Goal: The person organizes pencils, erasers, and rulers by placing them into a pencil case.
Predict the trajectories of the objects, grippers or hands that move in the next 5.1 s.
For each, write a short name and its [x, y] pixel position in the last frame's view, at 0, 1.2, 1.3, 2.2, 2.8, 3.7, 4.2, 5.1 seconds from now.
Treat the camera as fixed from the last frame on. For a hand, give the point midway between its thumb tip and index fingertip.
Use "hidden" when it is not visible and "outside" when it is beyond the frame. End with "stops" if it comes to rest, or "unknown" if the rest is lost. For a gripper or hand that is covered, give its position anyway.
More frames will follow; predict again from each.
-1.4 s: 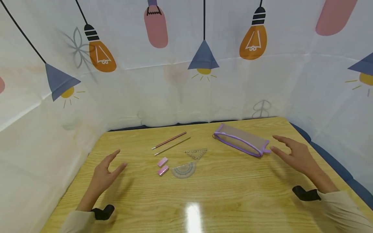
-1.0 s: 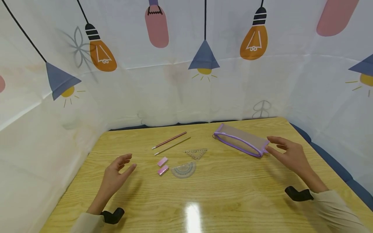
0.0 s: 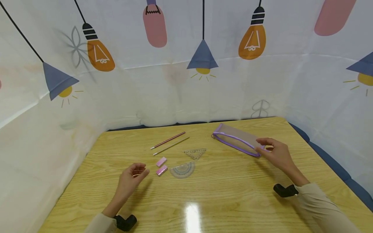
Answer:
bright pink eraser: [162, 170] [162, 170] [162, 170] [162, 170] [161, 170] [161, 170] [162, 167] [172, 162]
left hand: [146, 170] [156, 174] [156, 175] [159, 176] [159, 176] [159, 175] [158, 171] [170, 167]

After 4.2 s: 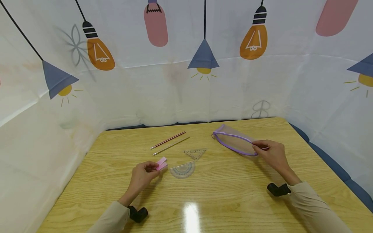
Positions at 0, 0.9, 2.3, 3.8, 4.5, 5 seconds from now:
bright pink eraser: [162, 167] [173, 162] [194, 156] [217, 155] [226, 152] [230, 149]
left hand: [158, 171] [170, 167] [193, 161] [216, 160] [227, 157] [231, 154]

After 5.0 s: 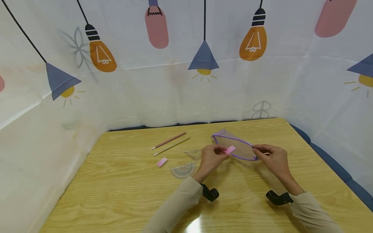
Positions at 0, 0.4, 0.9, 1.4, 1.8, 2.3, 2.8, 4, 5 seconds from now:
bright pink eraser: [230, 150] [233, 149] [236, 149] [239, 151] stops
left hand: [231, 154] [233, 153] [237, 152] [240, 154] [242, 155] [243, 154] [242, 153] [243, 153] [234, 153]

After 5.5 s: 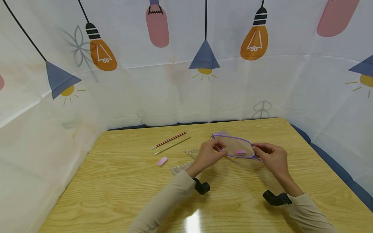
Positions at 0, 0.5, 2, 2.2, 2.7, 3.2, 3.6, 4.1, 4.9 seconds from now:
left hand: [228, 151] [222, 152] [178, 150] [171, 150] [162, 151] [161, 154] [161, 160] [161, 163] [161, 165]

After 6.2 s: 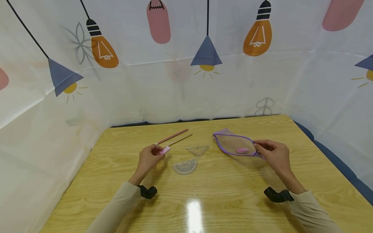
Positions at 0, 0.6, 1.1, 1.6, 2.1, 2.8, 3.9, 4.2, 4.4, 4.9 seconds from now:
light pink eraser: [165, 150] [169, 149] [175, 149] [180, 148] [188, 148] [199, 149] [215, 147] [218, 147] [220, 147] [224, 145]
left hand: [163, 155] [168, 153] [173, 152] [179, 152] [187, 152] [198, 153] [214, 151] [218, 150] [220, 150] [224, 148]

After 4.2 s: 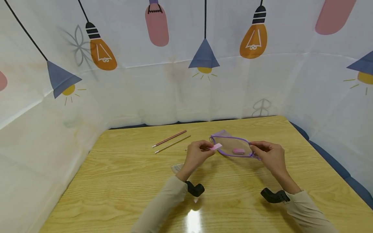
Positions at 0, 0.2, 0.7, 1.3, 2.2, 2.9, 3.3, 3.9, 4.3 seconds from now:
light pink eraser: [216, 148] [218, 147] [222, 146] [224, 146] [229, 146] [230, 146] stops
left hand: [216, 151] [218, 150] [222, 149] [225, 148] [229, 148] [231, 148] stops

